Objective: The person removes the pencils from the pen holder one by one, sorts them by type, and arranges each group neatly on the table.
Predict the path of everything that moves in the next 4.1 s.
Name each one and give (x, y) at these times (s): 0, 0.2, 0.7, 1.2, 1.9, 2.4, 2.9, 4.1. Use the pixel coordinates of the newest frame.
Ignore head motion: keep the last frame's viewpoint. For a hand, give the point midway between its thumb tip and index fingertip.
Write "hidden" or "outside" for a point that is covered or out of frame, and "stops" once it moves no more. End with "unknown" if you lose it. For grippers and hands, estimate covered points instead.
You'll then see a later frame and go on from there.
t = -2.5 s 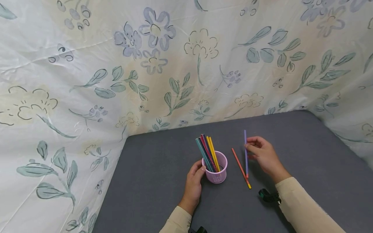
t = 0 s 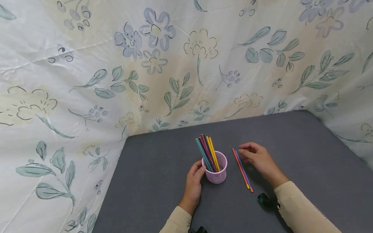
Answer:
yellow pencil with blue end: (214, 154) (214, 154) (214, 154) (214, 154) (214, 154) (216, 155) (219, 152) (224, 143)
right hand: (241, 149) (237, 149) (228, 151) (221, 149) (215, 149) (216, 150) (220, 145) (227, 137)

